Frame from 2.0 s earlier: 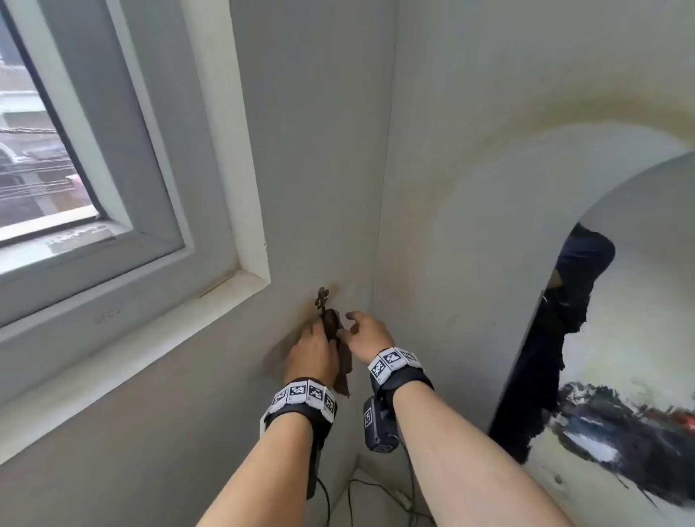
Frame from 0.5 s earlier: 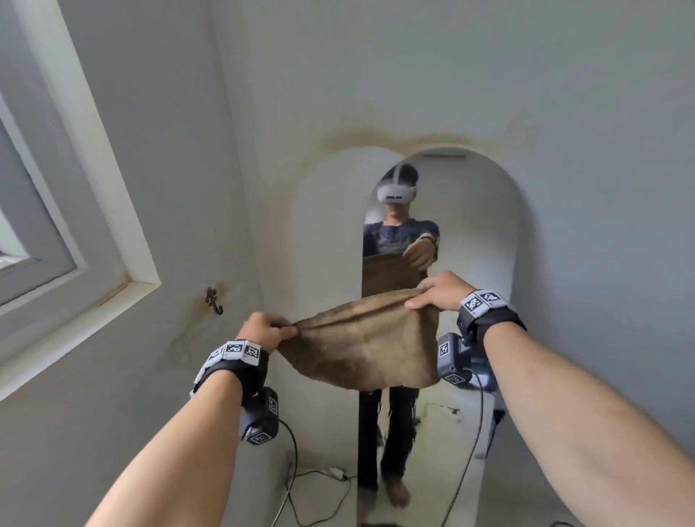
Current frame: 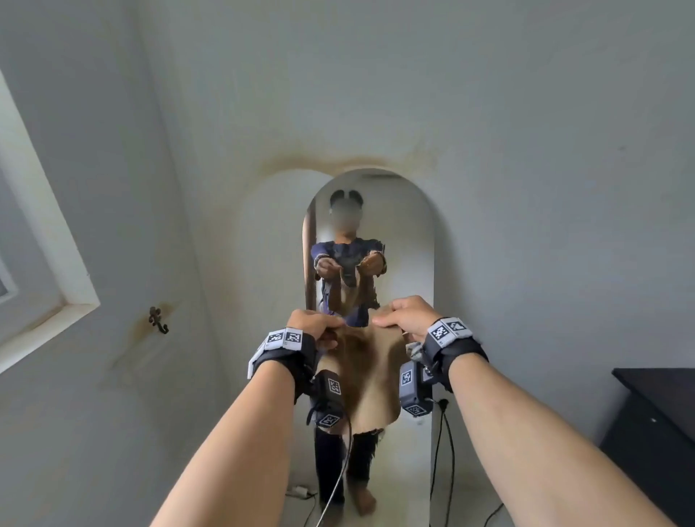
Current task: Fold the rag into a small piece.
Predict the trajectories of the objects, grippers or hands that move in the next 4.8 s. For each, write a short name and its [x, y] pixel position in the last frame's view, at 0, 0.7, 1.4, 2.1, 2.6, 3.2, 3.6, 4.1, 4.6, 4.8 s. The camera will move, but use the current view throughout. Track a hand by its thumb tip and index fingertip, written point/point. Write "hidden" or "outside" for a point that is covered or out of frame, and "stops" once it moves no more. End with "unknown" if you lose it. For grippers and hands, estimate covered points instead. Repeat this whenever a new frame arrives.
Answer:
brown rag: [364, 372] [374, 369] [366, 349] [391, 345] [389, 335] [373, 299] [376, 298] [382, 277] [418, 200] [409, 162]
left hand: [343, 324]/[338, 328] [384, 302]/[374, 314] [344, 306]/[355, 303] [378, 302]/[371, 311] [375, 332]/[369, 315] [356, 275]/[356, 277] [374, 274]/[378, 285] [342, 264]/[339, 265] [327, 261]/[314, 231] [330, 265]/[317, 240]
right hand: [370, 323]/[374, 320] [383, 330]/[370, 324] [395, 324]/[399, 320] [399, 346]/[392, 333] [411, 328]/[419, 302] [388, 294]/[394, 287] [363, 265]/[367, 285] [379, 264]/[378, 267] [413, 194]/[411, 189] [417, 178]/[412, 155]

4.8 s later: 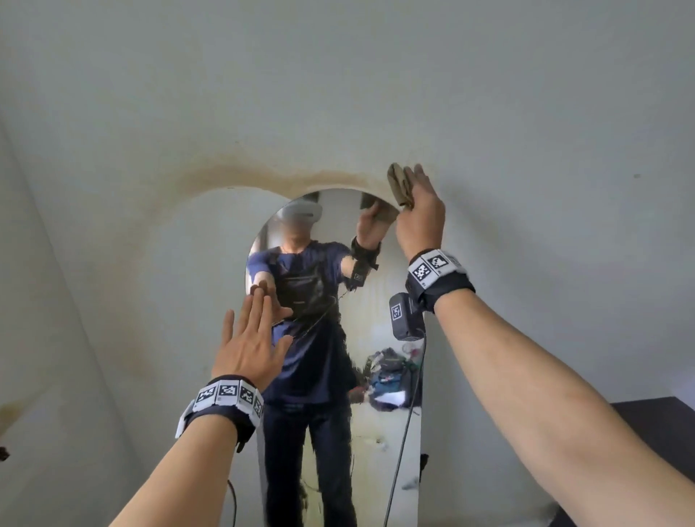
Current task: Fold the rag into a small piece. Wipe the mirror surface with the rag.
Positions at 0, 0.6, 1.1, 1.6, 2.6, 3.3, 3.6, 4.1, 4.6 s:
brown rag: [401, 186] [385, 282] [408, 290] [412, 271] [366, 203] [356, 374] [353, 191] [316, 330] [326, 189]
left hand: [287, 331]/[267, 292] [297, 333]/[277, 300] [296, 333]/[276, 300] [297, 335]/[275, 301] [291, 336]/[278, 302] [296, 335]/[278, 302] [281, 322]/[263, 288] stops
right hand: [412, 209]/[404, 175] [389, 305]/[380, 268] [422, 306]/[416, 275] [415, 289]/[408, 259] [357, 227]/[345, 196] [363, 388]/[341, 361] [364, 217]/[357, 180] [325, 354]/[300, 323] [314, 217]/[310, 179]

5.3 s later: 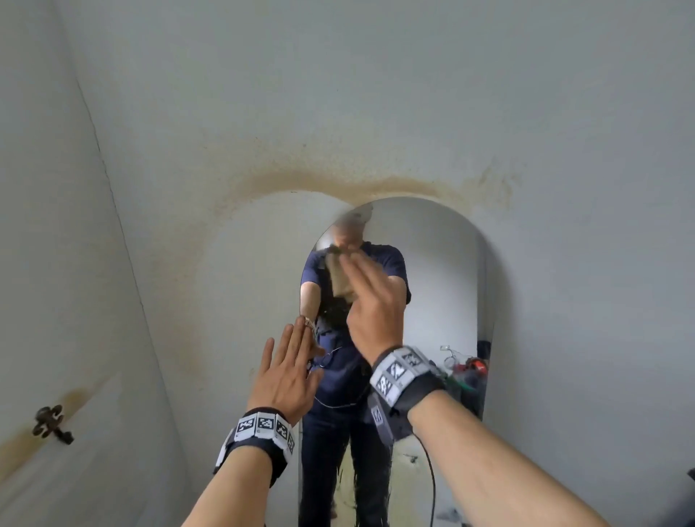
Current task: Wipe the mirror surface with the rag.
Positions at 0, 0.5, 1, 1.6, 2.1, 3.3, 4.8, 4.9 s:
brown rag: [343, 275] [315, 320] [331, 292] [342, 294] [328, 374] [362, 477] [324, 426] [322, 458]
left hand: [320, 365]/[308, 326] [324, 369]/[313, 334] [327, 393]/[315, 351] [326, 417]/[317, 373] [315, 437]/[314, 387] [327, 454]/[315, 416] [310, 514]/[307, 478] [307, 526]/[310, 496]
right hand: [362, 290]/[348, 255] [319, 345]/[293, 321] [332, 320]/[313, 294] [358, 317]/[348, 280] [325, 409]/[308, 373] [378, 491]/[356, 462] [333, 442]/[300, 417] [327, 474]/[295, 456]

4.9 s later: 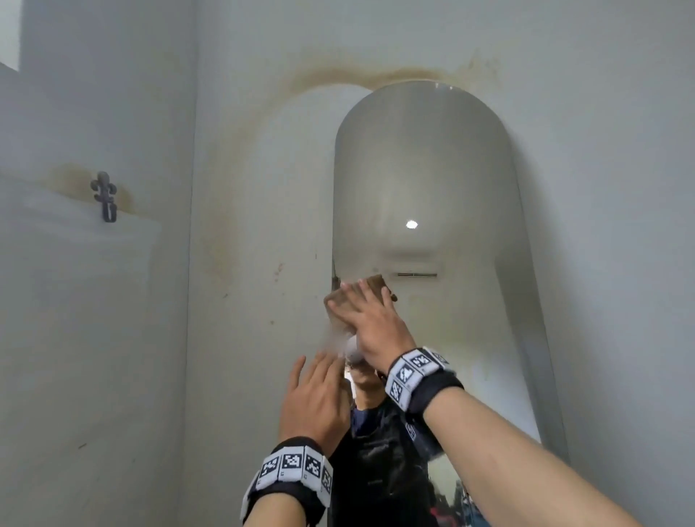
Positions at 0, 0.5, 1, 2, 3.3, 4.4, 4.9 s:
brown rag: [358, 301] [416, 339] [453, 278] [424, 343] [518, 430] [497, 367] [438, 293]
left hand: [342, 389]/[344, 368] [356, 366]/[351, 341] [363, 373]/[353, 336] [360, 384]/[352, 339] [367, 385]/[352, 348] [363, 382]/[352, 343] [367, 383]/[353, 342]
right hand: [365, 330]/[328, 296] [434, 340]/[400, 315] [462, 296]/[430, 261] [429, 362]/[399, 328] [536, 451]/[496, 418] [517, 369]/[483, 345] [447, 314]/[416, 279]

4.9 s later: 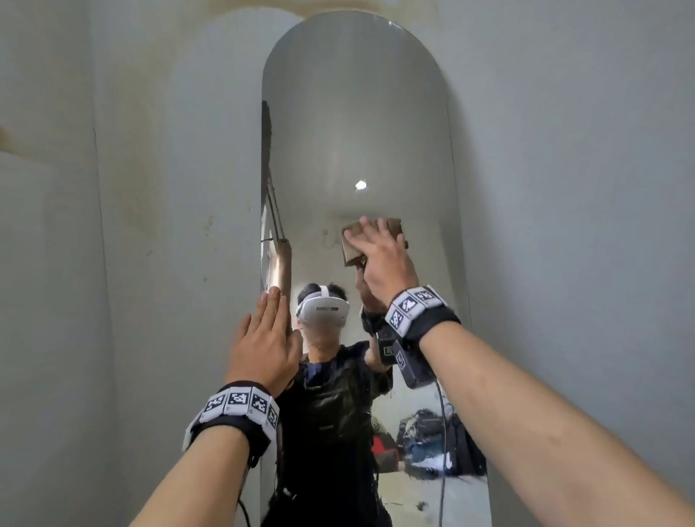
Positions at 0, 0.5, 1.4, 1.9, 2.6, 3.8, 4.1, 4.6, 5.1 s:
brown rag: [369, 241] [391, 427] outside [447, 349] [448, 424] [438, 396] [431, 524] outside outside
left hand: [295, 330]/[284, 292] [295, 387]/[283, 343] [298, 447]/[282, 397] [298, 443]/[283, 396] [303, 471]/[288, 422] stops
right hand: [377, 261]/[347, 227] [408, 458]/[369, 424] outside/[427, 518] [456, 368]/[433, 339] [467, 447]/[448, 410] [457, 414]/[431, 386] outside/[419, 511] outside outside/[463, 521]

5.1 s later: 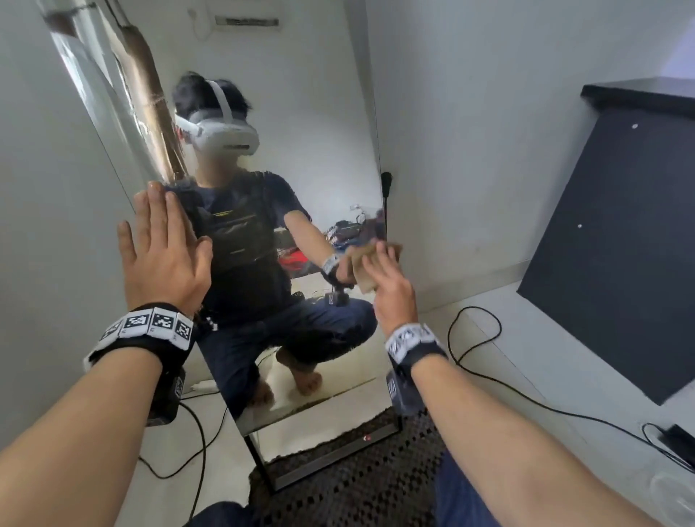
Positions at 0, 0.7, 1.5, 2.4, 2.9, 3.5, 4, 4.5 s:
brown rag: [372, 266] [362, 311] [348, 369] outside [238, 216] outside [190, 199] outside
left hand: [202, 241]/[166, 194] [198, 239]/[167, 194] [201, 240]/[164, 194] [192, 233]/[161, 187] [191, 235]/[165, 193] [199, 248]/[170, 201] [196, 272]/[176, 225] [196, 267]/[176, 228]
right hand: [382, 283]/[365, 256] [377, 327]/[360, 297] [360, 394]/[339, 366] outside [262, 236]/[225, 199] outside [219, 222]/[170, 192] outside

